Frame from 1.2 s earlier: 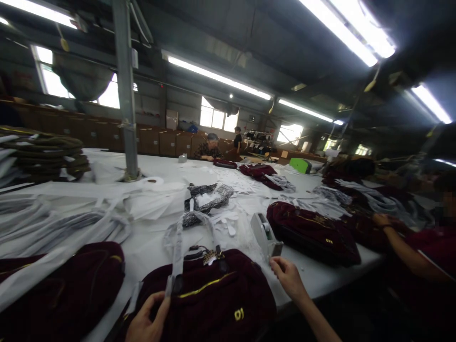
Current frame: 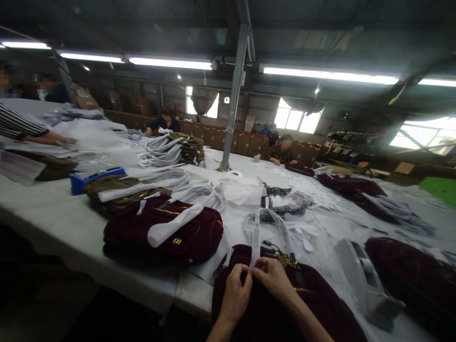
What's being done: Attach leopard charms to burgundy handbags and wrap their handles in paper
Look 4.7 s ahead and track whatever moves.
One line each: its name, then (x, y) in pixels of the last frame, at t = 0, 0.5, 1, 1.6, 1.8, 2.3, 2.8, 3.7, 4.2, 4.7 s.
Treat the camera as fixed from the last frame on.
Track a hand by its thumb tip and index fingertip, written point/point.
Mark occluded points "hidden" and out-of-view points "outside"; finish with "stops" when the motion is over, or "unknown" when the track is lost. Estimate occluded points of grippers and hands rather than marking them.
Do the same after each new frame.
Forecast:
left hand: (249, 270)/(251, 276) (248, 274)/(251, 269) (250, 270)/(252, 273) (249, 268)/(251, 275) (247, 268)/(250, 274) (246, 271)/(250, 278) (248, 271)/(247, 268) (251, 289)/(258, 276) (250, 282)/(246, 268) (245, 274)/(240, 260)
right hand: (254, 270)/(254, 275) (252, 268)/(254, 278) (254, 270)/(259, 279) (261, 261)/(254, 261) (266, 262)/(263, 256) (251, 270)/(247, 265) (253, 270)/(250, 270) (252, 266)/(253, 272) (277, 262)/(277, 253) (323, 291)/(319, 285)

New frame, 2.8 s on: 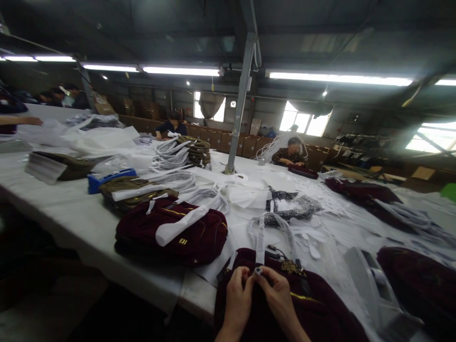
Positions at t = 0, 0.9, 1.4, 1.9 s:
left hand: (252, 274)/(251, 271) (255, 293)/(262, 281) (254, 286)/(250, 272) (249, 278)/(244, 264)
right hand: (257, 274)/(254, 274) (256, 270)/(257, 276) (281, 268)/(281, 258) (330, 300)/(326, 294)

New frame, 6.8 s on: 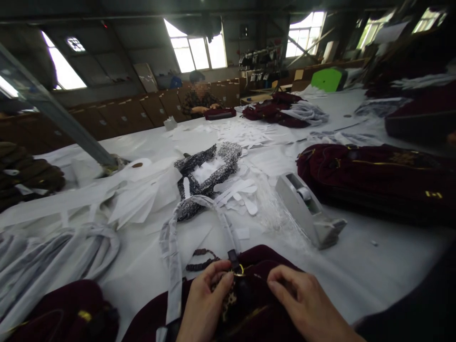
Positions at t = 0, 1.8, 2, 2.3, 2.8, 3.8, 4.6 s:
leopard charm with gold ring and braided strap: (228, 295) (256, 312) (264, 295) (267, 285) (263, 310) (237, 326) outside
right hand: (272, 282)/(270, 294) (254, 290)/(255, 301) (257, 276)/(258, 284) (261, 264)/(261, 273) (257, 288)/(258, 296) (243, 259)/(241, 264) (256, 313)/(254, 323)

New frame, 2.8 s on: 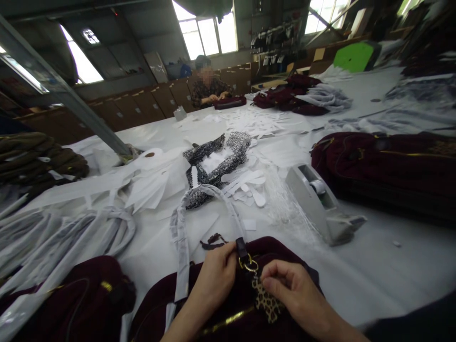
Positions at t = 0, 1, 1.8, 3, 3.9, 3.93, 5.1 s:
leopard charm with gold ring and braided strap: (267, 300) (241, 313) outside (258, 327) (253, 325) (252, 325) (249, 323)
left hand: (240, 253)/(248, 257) (256, 296)/(249, 252) (252, 307)/(242, 320) (254, 312)/(246, 295) (249, 305)/(246, 299) (250, 306)/(246, 300) (247, 300)/(246, 290)
right hand: (262, 279)/(262, 287) (249, 249)/(247, 255) (260, 305)/(257, 314) (281, 317)/(281, 329) (271, 309)/(269, 321) (271, 310)/(269, 322) (266, 308)/(266, 323)

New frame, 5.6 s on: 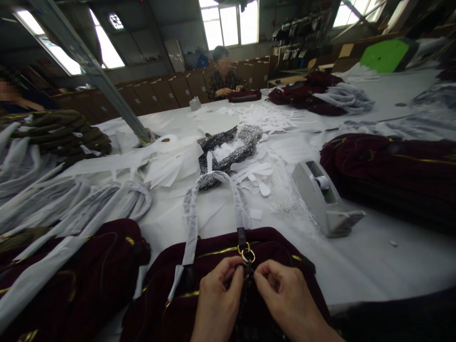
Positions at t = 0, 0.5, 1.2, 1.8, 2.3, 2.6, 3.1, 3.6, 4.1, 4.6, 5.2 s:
leopard charm with gold ring and braided strap: (246, 284) (244, 285) (248, 278) (248, 272) (241, 272) (237, 272) (231, 272) (229, 277) (231, 278) (235, 279) (237, 290)
right hand: (258, 273)/(258, 287) (260, 276)/(261, 289) (257, 276)/(257, 291) (256, 266)/(251, 275) unknown

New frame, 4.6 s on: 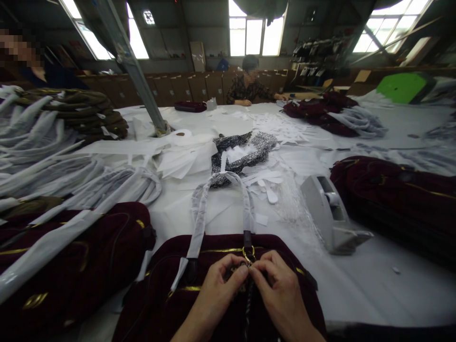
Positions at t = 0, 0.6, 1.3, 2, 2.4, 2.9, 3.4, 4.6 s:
leopard charm with gold ring and braided strap: (241, 278) (241, 290) (241, 282) (242, 277) (250, 279) (252, 276) (255, 275) (244, 276)
left hand: (247, 263)/(250, 265) (249, 267)/(247, 270) (248, 257)/(242, 268) (244, 252)/(242, 254) (247, 255)/(250, 271) (254, 255)/(254, 263) (253, 257)/(253, 264) (244, 244)/(246, 252)
right hand: (255, 268)/(252, 276) (256, 271)/(251, 276) (257, 262)/(253, 265) (255, 264)/(250, 270) (261, 262)/(257, 263) (266, 257)/(261, 259) (269, 260)/(266, 271) (252, 255)/(248, 255)

